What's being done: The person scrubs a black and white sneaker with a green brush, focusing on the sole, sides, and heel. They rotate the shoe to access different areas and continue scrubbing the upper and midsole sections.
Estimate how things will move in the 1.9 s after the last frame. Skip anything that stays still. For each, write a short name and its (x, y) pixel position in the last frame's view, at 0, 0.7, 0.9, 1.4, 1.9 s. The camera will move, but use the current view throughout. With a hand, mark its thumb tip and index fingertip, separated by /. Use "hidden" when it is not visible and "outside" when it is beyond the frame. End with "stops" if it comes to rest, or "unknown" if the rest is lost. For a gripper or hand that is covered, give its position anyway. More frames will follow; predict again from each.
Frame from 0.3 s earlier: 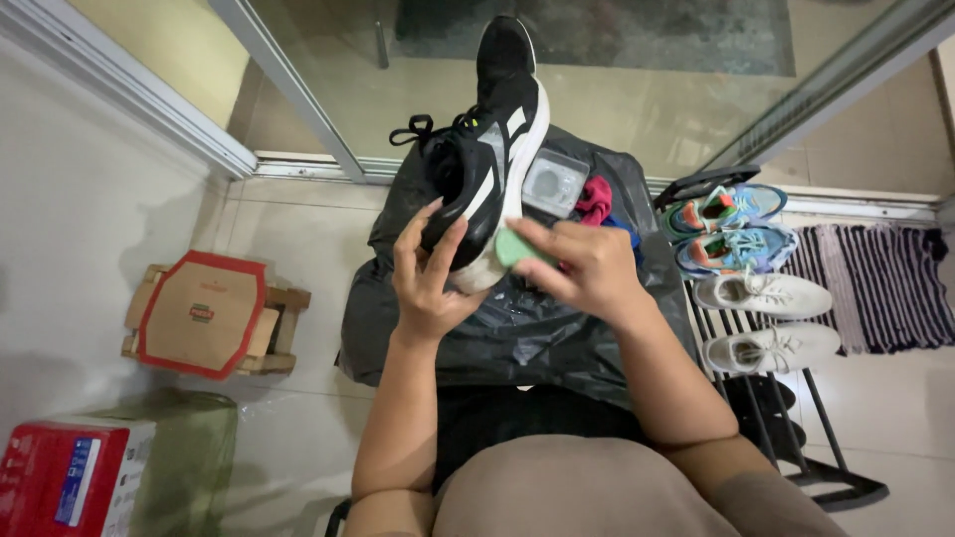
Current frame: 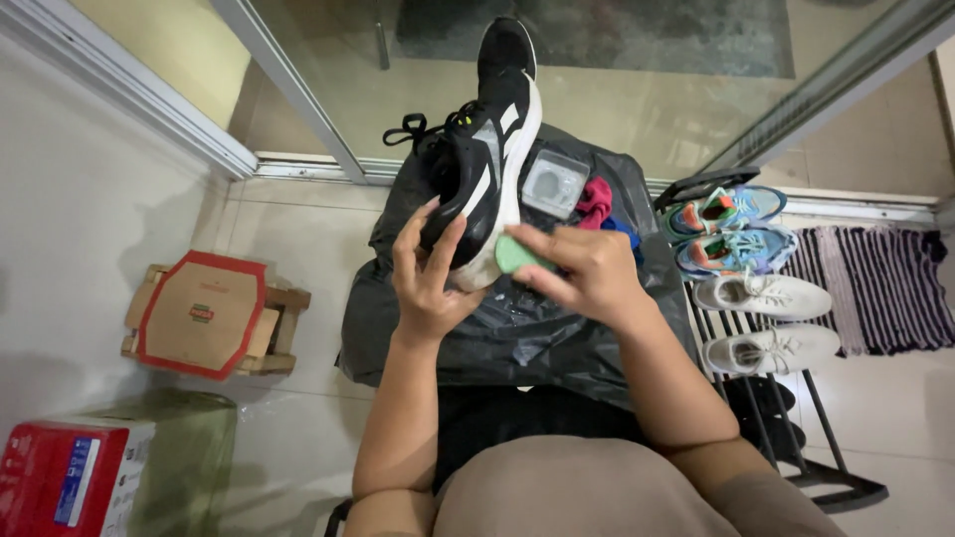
black and white sneaker: (479, 176) (480, 181) (472, 177) (472, 175) (453, 175)
green brush: (516, 254) (524, 228) (524, 251) (535, 223) (508, 249)
left hand: (493, 251)/(461, 219) (498, 251)/(464, 216) (492, 246)/(462, 212) (488, 237)/(468, 204) (472, 225)/(479, 190)
right hand: (520, 273)/(510, 232) (529, 248)/(520, 209) (525, 267)/(516, 227) (537, 243)/(530, 204) (513, 264)/(511, 226)

